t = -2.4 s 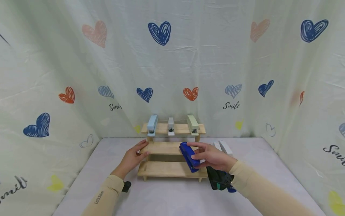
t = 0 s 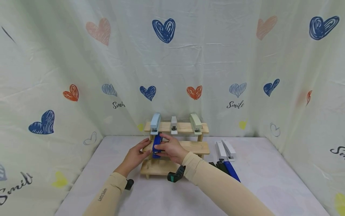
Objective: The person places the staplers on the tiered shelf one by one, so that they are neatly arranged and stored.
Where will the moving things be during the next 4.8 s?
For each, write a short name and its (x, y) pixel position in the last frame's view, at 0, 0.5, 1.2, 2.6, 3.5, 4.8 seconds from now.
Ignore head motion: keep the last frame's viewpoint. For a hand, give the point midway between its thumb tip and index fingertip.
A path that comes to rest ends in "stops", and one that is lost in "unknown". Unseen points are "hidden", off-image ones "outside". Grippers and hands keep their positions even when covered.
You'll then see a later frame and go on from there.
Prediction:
right hand: (155, 141) (155, 141) (154, 141) (225, 153) (233, 173) (233, 174)

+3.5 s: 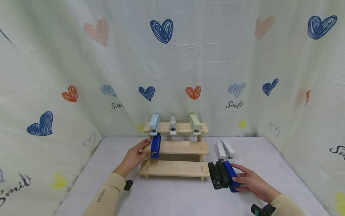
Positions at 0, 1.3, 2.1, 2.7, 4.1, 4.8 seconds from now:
dark blue stapler: (231, 176) (231, 177) (233, 177) (240, 174) (179, 148) (175, 147)
right hand: (232, 173) (232, 174) (234, 175) (241, 171) (177, 144) (173, 144)

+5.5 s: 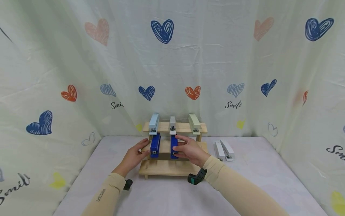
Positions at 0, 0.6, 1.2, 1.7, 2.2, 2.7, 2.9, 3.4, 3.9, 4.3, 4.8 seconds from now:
right hand: (173, 143) (172, 143) (172, 143) (184, 145) (221, 157) (223, 171) stops

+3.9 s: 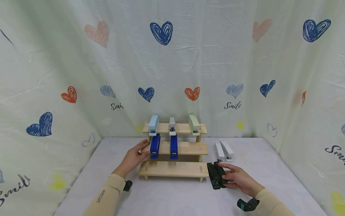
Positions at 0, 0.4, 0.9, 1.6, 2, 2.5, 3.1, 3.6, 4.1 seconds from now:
black stapler: (220, 173) (221, 174) (222, 174) (226, 176) (228, 170) (222, 158) (201, 150) (196, 148) (196, 147)
right hand: (221, 172) (222, 173) (223, 172) (227, 173) (230, 167) (223, 155) (201, 147) (195, 145) (195, 144)

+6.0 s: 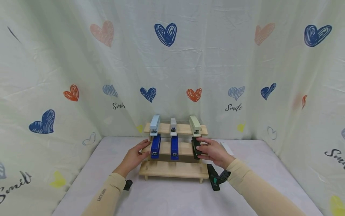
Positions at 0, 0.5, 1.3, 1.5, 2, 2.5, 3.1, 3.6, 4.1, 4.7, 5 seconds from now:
black stapler: (213, 177) (213, 177) (213, 177) (213, 177) (214, 177) (214, 177) (213, 177) (214, 177) (215, 178) (223, 181) (224, 179)
right hand: (196, 144) (202, 146) (221, 170) (218, 173) (214, 173) (213, 173) (213, 173) (213, 174) (216, 175) (225, 177) (225, 177)

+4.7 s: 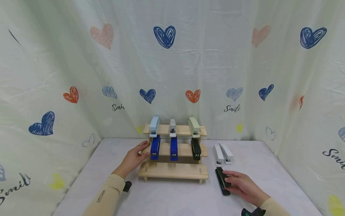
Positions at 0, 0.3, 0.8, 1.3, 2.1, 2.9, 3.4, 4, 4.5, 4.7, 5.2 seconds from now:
black stapler: (223, 181) (224, 180) (224, 179) (217, 178) (167, 181) (154, 175) (152, 174) stops
right hand: (224, 178) (225, 177) (225, 176) (217, 176) (165, 178) (149, 172) (148, 170) (148, 170) (153, 174) (165, 180) (220, 162)

